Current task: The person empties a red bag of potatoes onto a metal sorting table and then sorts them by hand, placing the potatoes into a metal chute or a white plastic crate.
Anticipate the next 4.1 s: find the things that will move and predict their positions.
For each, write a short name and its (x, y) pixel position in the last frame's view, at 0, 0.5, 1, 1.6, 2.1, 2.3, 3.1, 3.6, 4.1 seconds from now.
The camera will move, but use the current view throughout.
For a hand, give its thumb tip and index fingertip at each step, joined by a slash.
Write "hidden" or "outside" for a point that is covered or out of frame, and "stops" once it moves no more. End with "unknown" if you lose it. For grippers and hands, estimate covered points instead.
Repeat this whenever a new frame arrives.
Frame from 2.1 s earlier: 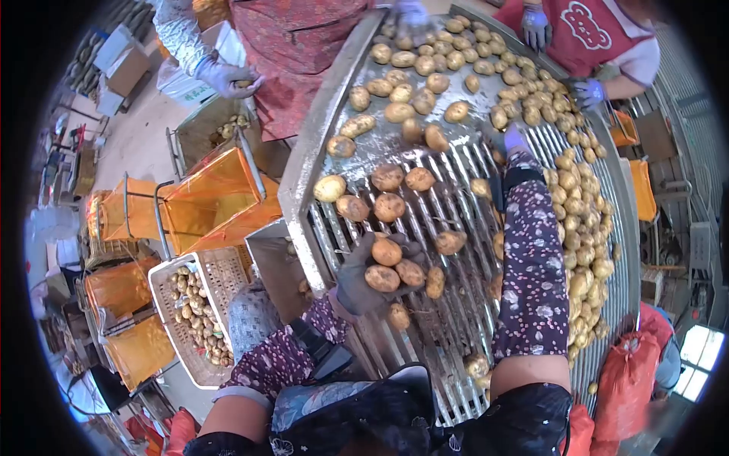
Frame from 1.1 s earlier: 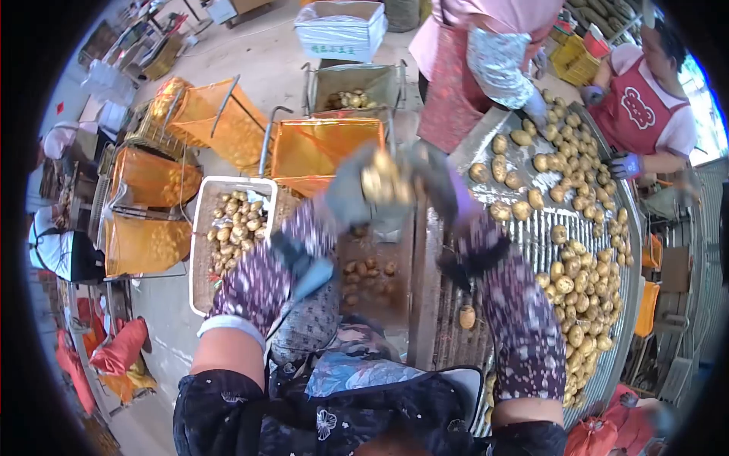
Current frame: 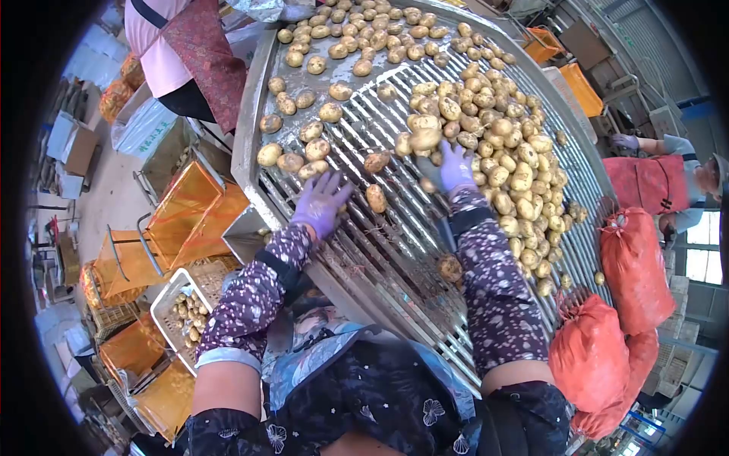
handful of potatoes: hidden hidden (437, 158) (343, 200) (192, 303) hidden hidden hidden hidden
handful of potatoes: hidden hidden hidden hidden hidden hidden (352, 224) (327, 224) (167, 191)
brown potato: hidden hidden hidden hidden hidden hidden hidden (363, 172) (288, 256)
left hand: (344, 212)/(349, 185) (328, 200)/(325, 174) (370, 189)/(387, 187) (319, 178)/(353, 175) (180, 287)/(183, 279) (162, 281)/(154, 276) (338, 209)/(352, 200) (307, 205)/(331, 197) (160, 194)/(178, 183)
right hand: (422, 160)/(444, 141) (419, 173)/(420, 161) (436, 149)/(437, 140) (399, 148)/(405, 136) (374, 223)/(376, 199) (382, 199)/(388, 201) (426, 159)/(433, 150) (366, 181)/(362, 159) (283, 245)/(279, 237)

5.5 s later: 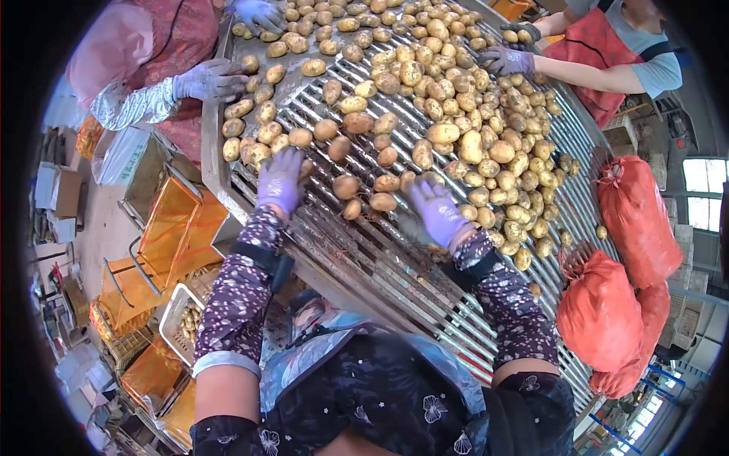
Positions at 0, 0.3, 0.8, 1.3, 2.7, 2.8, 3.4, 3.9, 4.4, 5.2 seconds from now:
pair of oblong potatoes: hidden hidden (348, 214) (340, 207) (144, 257) (150, 248) hidden hidden hidden hidden
pair of brown potatoes: hidden hidden hidden hidden hidden hidden hidden hidden (316, 219) (294, 222)
left hand: (308, 180)/(305, 156) (325, 190)/(325, 172) (330, 194)/(359, 196) (309, 198)/(336, 184) (128, 268)/(138, 250) (146, 256)/(146, 254) (336, 213)/(336, 188) (336, 186)/(334, 166) (306, 201)/(324, 195) (272, 206)/(295, 195)
right hand: (405, 211)/(409, 183) (459, 147)/(478, 134) (472, 136)/(480, 132) (441, 173)/(436, 172) (292, 297)/(286, 287) (311, 280)/(302, 268) (392, 181)/(403, 161) (407, 125)/(406, 114) (392, 164)/(402, 143) (344, 99)/(352, 88)

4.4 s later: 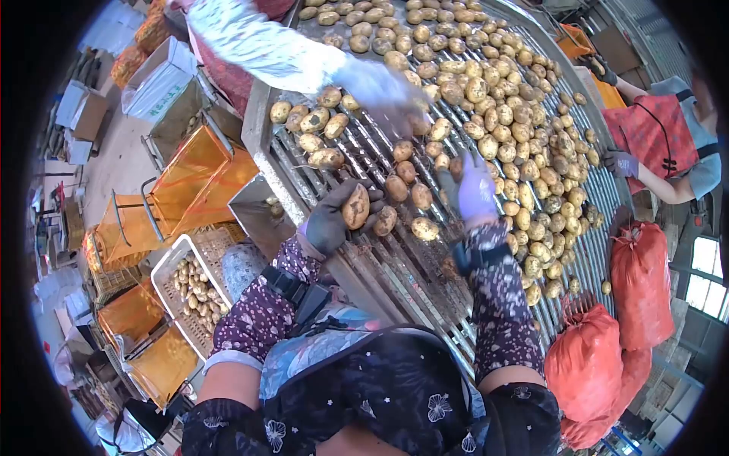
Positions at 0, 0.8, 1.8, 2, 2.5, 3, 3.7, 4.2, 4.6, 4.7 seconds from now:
pair of brown potatoes: (357, 207) (333, 205) (177, 175) hidden hidden hidden hidden hidden hidden hidden
handful of potatoes: hidden hidden hidden hidden hidden hidden (338, 188) (295, 205) hidden hidden
left hand: (352, 188)/(370, 185) (315, 183)/(341, 178) (193, 175)/(187, 172) (204, 170)/(200, 158) (349, 194)/(343, 171) (362, 176)/(377, 173) (323, 164)/(356, 165) (282, 192)/(309, 186) (191, 140)/(198, 130) (244, 157)/(245, 143)
right hand: (441, 173)/(456, 156) (409, 96)/(418, 88) (372, 206)/(369, 185) (443, 218)/(453, 203) (440, 168)/(442, 155) (395, 180)/(378, 161) (391, 147)/(386, 137) (330, 212)/(323, 182) (435, 229)/(444, 212) (452, 235)/(467, 221)

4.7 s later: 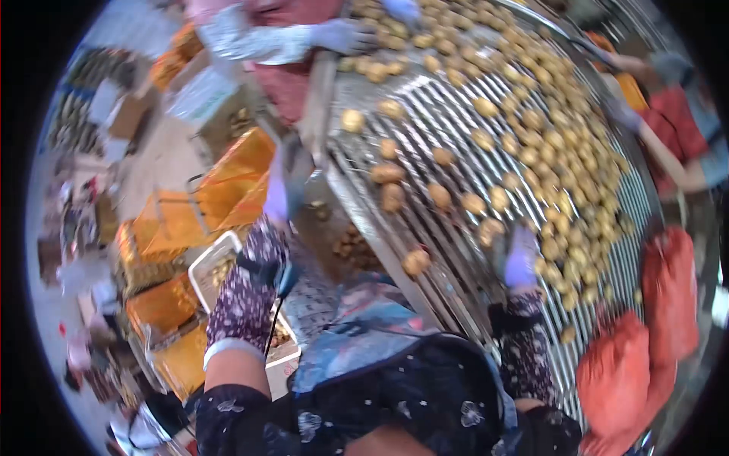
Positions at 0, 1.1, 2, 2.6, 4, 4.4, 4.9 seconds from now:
handful of potatoes: hidden (441, 216) (385, 235) (258, 161) hidden hidden hidden
left hand: (308, 153)/(308, 141) (436, 206)/(448, 203) (384, 214)/(400, 198) (237, 162)/(249, 148) (391, 229)/(390, 206) (429, 227)/(432, 202) (464, 218)/(469, 200)
right hand: (499, 237)/(513, 224) (462, 209)/(466, 188) (437, 218)/(428, 193) (371, 198)/(367, 170) (541, 243)/(569, 241) (496, 203)/(510, 178) (529, 180)/(545, 163)

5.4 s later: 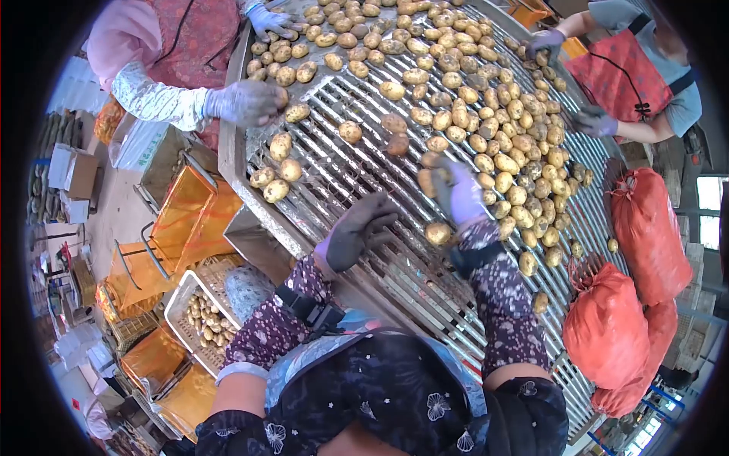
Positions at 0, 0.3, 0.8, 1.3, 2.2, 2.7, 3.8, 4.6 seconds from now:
handful of small potatoes: hidden (364, 224) (364, 223) (334, 220) (186, 325) hidden hidden hidden
round potato: hidden (373, 190) (374, 188) (365, 194) (156, 318) (207, 308) hidden hidden
left hand: (376, 208)/(388, 198) (364, 206)/(376, 195) (356, 201)/(380, 199) (312, 206)/(338, 192) (182, 336)/(187, 327) (196, 305)/(201, 295) (334, 195)/(331, 173) (368, 195)/(383, 186)
right hand: (429, 178)/(429, 168) (474, 178)/(479, 164) (424, 159)/(430, 145) (416, 185)/(408, 162) (169, 329)/(153, 317) (212, 317)/(187, 300) (468, 201)/(472, 182) (424, 155)/(434, 134)

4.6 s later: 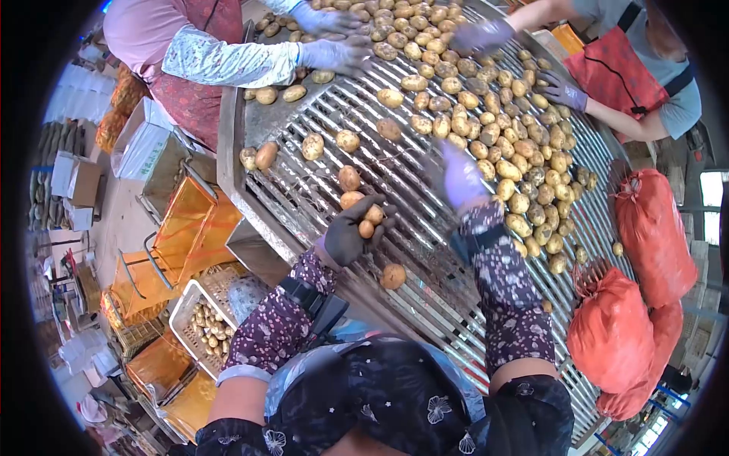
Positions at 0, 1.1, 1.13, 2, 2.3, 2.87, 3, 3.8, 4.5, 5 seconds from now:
handful of small potatoes: (370, 221) (278, 216) (262, 213) hidden hidden hidden hidden hidden hidden hidden
handful of potatoes: hidden hidden hidden hidden hidden hidden hidden (376, 214) (355, 193) (245, 206)
left hand: (367, 207)/(382, 197) (256, 196)/(280, 196) (238, 194)/(257, 194) (163, 311)/(159, 307) (306, 295)/(308, 270) (336, 209)/(343, 185) (372, 206)/(378, 183) (385, 200)/(394, 181) (333, 166)/(368, 162) (212, 210)/(231, 188)
right hand: (423, 164)/(434, 142) (445, 130)/(448, 133) (447, 135)/(447, 138) (417, 246)/(421, 221) (469, 239)/(487, 223) (482, 175)/(485, 166) (464, 171)/(468, 162) (422, 107)/(410, 91) (419, 78)/(417, 63) (300, 213)/(289, 182)

